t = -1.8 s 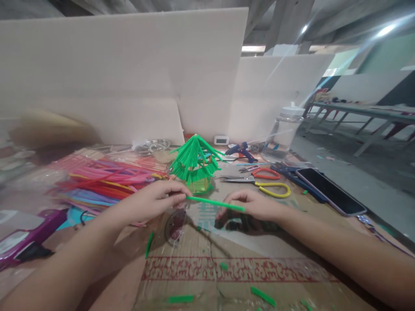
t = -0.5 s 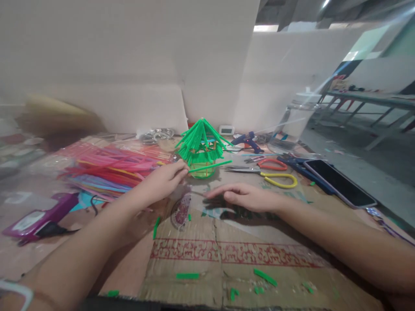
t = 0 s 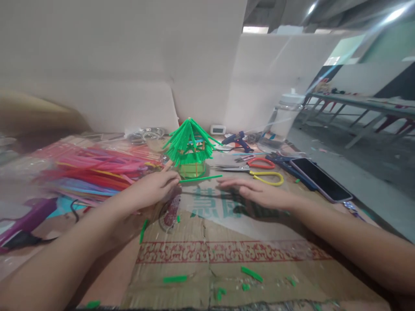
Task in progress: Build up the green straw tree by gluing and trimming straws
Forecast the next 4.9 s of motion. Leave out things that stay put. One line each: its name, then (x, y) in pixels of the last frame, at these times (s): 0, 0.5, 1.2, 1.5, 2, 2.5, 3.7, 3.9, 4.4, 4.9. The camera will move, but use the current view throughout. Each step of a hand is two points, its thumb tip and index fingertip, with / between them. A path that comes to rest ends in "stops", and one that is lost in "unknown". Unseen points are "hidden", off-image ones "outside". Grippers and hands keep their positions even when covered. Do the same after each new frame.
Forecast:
long green straw: (200, 179) (205, 166) (225, 176) (236, 170) (236, 176) (230, 173) (236, 179) (228, 188) (222, 189) (222, 191)
green straw tree: (191, 148) (191, 148) (191, 148) (191, 148) (193, 149) (195, 147) (204, 148) stops
left hand: (180, 181)/(176, 188) (188, 181)/(182, 189) (220, 167)/(212, 179) (179, 121)/(175, 117) (197, 129)/(199, 121) (198, 128)/(200, 120) (205, 127)/(204, 119) (206, 126)/(205, 120) (208, 127)/(209, 123) (207, 124)/(209, 123)
right hand: (236, 193)/(218, 188) (236, 194)/(236, 211) (218, 148)/(217, 162) (226, 142)/(220, 154) (221, 148)/(216, 157) (223, 149)/(221, 156) (223, 145)/(220, 156) (214, 157)/(213, 167) (213, 158)/(213, 166) (210, 163)/(213, 170)

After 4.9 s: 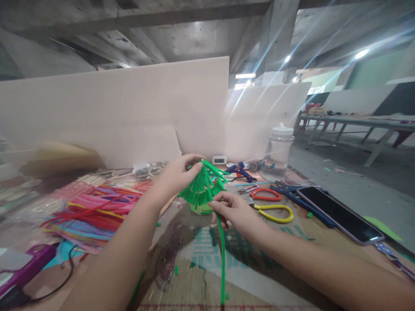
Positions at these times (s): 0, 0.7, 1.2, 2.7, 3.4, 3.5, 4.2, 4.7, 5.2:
long green straw: (222, 233) (227, 229) (226, 235) (224, 227) (225, 228) (225, 228) (224, 228) (226, 229) (231, 236)
green straw tree: (202, 187) (205, 185) (207, 186) (218, 183) (217, 183) (218, 183) (217, 183) (218, 184) (206, 184)
small metal snips: (246, 188) (246, 188) (247, 189) (227, 168) (227, 168) (228, 168) (229, 169) (229, 168) (241, 153)
left hand: (203, 163)/(206, 160) (201, 165)/(204, 156) (206, 168)/(211, 159) (217, 178)/(222, 162) (217, 178)/(223, 162) (217, 178)/(223, 162) (218, 178)/(223, 162) (217, 178)/(223, 162) (207, 171)/(208, 160)
right hand: (207, 202)/(212, 207) (244, 184)/(244, 186) (252, 190)/(247, 191) (241, 163)/(236, 164) (242, 165)/(235, 167) (242, 166)/(235, 167) (240, 167)/(237, 166) (240, 167)/(235, 168) (247, 155)/(241, 152)

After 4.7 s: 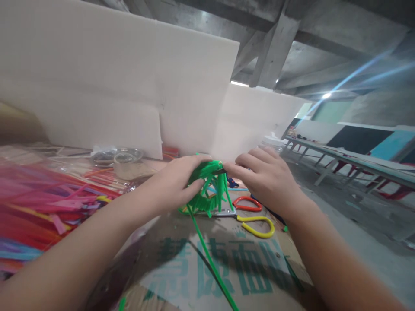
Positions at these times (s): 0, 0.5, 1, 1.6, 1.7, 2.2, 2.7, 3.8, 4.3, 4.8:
long green straw: (204, 247) (207, 254) (205, 251) (215, 247) (218, 243) (210, 244) (197, 240) (198, 242) (198, 245) (206, 258)
green straw tree: (206, 188) (190, 186) (180, 188) (180, 186) (180, 187) (179, 190) (176, 193) (179, 189) (181, 190) (182, 190)
small metal snips: (224, 170) (238, 154) (221, 194) (226, 196) stops
blue hot glue gun: (232, 182) (232, 182) (232, 182) (232, 182) (232, 182) (232, 182) (232, 182) (232, 182) (223, 171) (272, 145)
left hand: (203, 180)/(212, 161) (192, 169)/(194, 156) (184, 171)/(186, 158) (183, 170)/(185, 162) (182, 170)/(189, 160) (185, 162)/(184, 155) (194, 159)/(188, 167) (187, 158)/(185, 156) (186, 166)/(188, 160) (189, 163)/(192, 160)
right hand: (234, 170)/(226, 171) (243, 158)/(234, 153) (219, 196)/(220, 198) (197, 231)/(198, 246) (201, 222)/(199, 237) (196, 205)/(193, 217) (186, 196)/(185, 207) (230, 181)/(232, 181) (218, 174)/(220, 172) (239, 154)/(235, 158)

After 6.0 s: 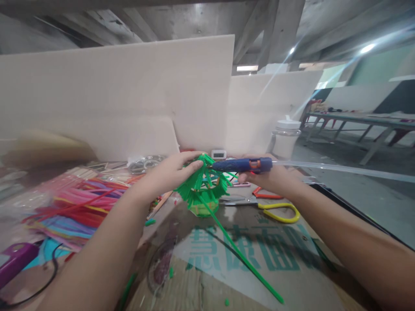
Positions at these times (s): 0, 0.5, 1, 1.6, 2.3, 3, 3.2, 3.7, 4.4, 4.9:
blue hot glue gun: (245, 165) (246, 166) (245, 165) (246, 164) (245, 169) (236, 182) (234, 184) (230, 187) (230, 184) (235, 181)
right hand: (232, 180)/(239, 174) (233, 181)/(239, 176) (232, 180)/(240, 175) (233, 177)/(238, 175) (235, 186)/(238, 177) (231, 201)/(235, 189) (234, 203)/(233, 188) (230, 202)/(231, 188) (230, 199)/(235, 187) (229, 195)/(238, 183)

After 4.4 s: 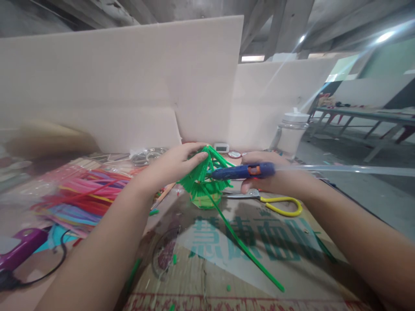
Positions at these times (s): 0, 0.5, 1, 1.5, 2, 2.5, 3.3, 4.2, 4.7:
blue hot glue gun: (245, 171) (247, 169) (248, 167) (250, 165) (251, 160) (256, 156) (243, 174) (246, 168) (246, 169)

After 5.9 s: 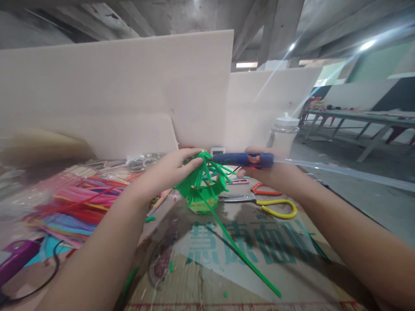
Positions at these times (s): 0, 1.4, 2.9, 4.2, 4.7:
long green straw: (228, 237) (224, 236) (222, 225) stops
blue hot glue gun: (246, 160) (235, 163) stops
left hand: (206, 159)/(208, 154) (203, 158)/(207, 153) (203, 158)/(206, 154) (212, 168)/(207, 159) (210, 168)/(208, 158)
right hand: (234, 172)/(243, 170) (241, 180)/(248, 191) (213, 196)/(212, 209) (208, 196)/(208, 208) (207, 197)/(204, 208)

